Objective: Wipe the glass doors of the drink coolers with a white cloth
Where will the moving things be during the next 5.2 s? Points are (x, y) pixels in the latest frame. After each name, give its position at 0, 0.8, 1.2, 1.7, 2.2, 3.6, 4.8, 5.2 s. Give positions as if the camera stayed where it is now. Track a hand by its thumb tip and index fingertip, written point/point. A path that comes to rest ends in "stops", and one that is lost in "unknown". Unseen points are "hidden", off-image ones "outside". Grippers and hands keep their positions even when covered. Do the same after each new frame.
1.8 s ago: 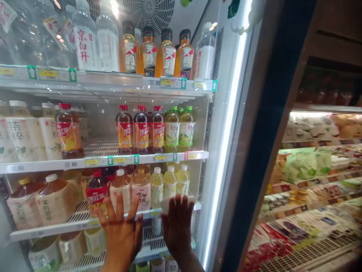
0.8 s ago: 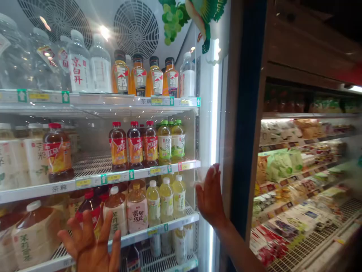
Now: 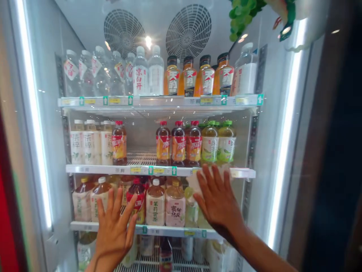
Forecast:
white cloth: (207, 182) (112, 168) (112, 169) (128, 223) (169, 227) (234, 193) (155, 216) (158, 236)
left hand: (136, 213)/(136, 196) (83, 201)/(75, 186) (76, 205)/(65, 190) (97, 235)/(93, 216) (137, 238)/(137, 220) (182, 231)/(186, 213) (129, 222)/(127, 206) (126, 230)/(125, 215)
right hand: (192, 199)/(192, 182) (100, 191)/(90, 175) (100, 188)/(94, 170) (124, 229)/(119, 216) (171, 226)/(162, 212) (220, 210)/(214, 192) (145, 223)/(139, 208) (154, 236)/(154, 224)

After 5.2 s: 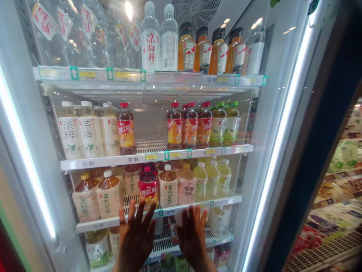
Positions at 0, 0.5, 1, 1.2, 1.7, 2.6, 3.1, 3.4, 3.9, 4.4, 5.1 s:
white cloth: (187, 218) (189, 252) outside (204, 247) (192, 267) outside outside (194, 264) (188, 267) (187, 264) (187, 263)
left hand: (154, 221)/(154, 206) (162, 237)/(161, 225) (168, 264)/(167, 263) (166, 268)/(166, 269) outside outside outside outside outside outside outside
right hand: (180, 219)/(183, 208) (199, 245)/(184, 245) outside/(179, 271) (189, 251)/(200, 249) outside outside outside (184, 267)/(189, 267) (180, 270)/(180, 271) (179, 268)/(179, 269) (179, 266)/(181, 268)

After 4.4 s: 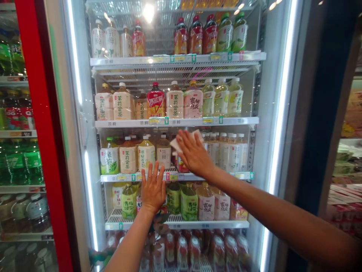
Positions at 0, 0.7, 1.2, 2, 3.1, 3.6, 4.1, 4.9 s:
white cloth: (186, 142) (185, 137) (206, 152) (197, 151) (164, 158) (168, 159) (171, 143) (188, 195)
left hand: (163, 180)/(163, 166) (163, 180)/(164, 166) (163, 179)/(163, 166) (163, 180)/(163, 166) (138, 177)/(140, 165) (139, 177)/(140, 164) unknown
right hand: (179, 155)/(177, 138) (178, 150)/(178, 131) (192, 168)/(199, 145) (188, 172)/(186, 146) (153, 182)/(151, 155) (157, 185)/(157, 159) (157, 165)/(160, 138) (191, 216)/(178, 194)

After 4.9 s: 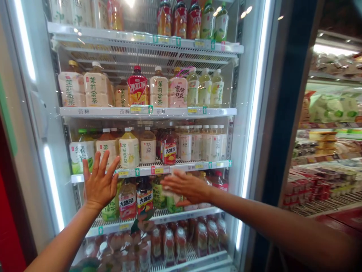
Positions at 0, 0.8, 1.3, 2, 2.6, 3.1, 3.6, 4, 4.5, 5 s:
white cloth: (173, 187) (192, 183) (189, 172) (170, 172) (151, 120) (139, 112) (134, 127) (143, 93) (151, 119) (158, 145)
right hand: (176, 208)/(162, 187) (178, 193)/(190, 172) (175, 182)/(190, 162) (160, 187)/(162, 162) (139, 147)/(141, 115) (128, 141)/(126, 105) (128, 158)/(120, 124) (126, 122)/(128, 87) (135, 142)/(139, 108) (142, 175)/(139, 144)

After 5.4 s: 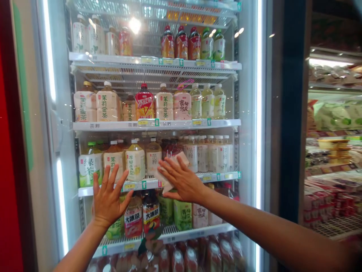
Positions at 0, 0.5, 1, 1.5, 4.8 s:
white cloth: (172, 171) (192, 181) (206, 185) (197, 170) (209, 186)
left hand: (133, 190)/(128, 171) (132, 189)/(127, 171) (132, 189)/(127, 171) (130, 188)/(128, 172) outside/(155, 256)
right hand: (162, 200)/(156, 171) (179, 208)/(179, 181) (192, 198)/(204, 178) (183, 193)/(189, 169) (200, 202)/(193, 181)

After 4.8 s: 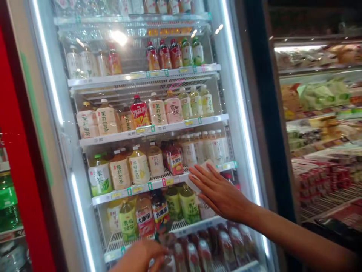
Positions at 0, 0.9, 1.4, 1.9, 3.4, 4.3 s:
white cloth: (204, 177) (166, 185) (168, 189) (168, 205) (146, 155) (165, 138)
left hand: (166, 261)/(168, 243) (151, 185)/(146, 170) (152, 205)/(148, 191) (153, 210)/(149, 196) (156, 170)/(162, 155) (177, 154)/(179, 136)
right hand: (199, 192)/(189, 175) (159, 197)/(156, 183) (163, 200)/(160, 185) (162, 212)/(160, 196) (184, 182)/(185, 166) (184, 183)/(187, 165)

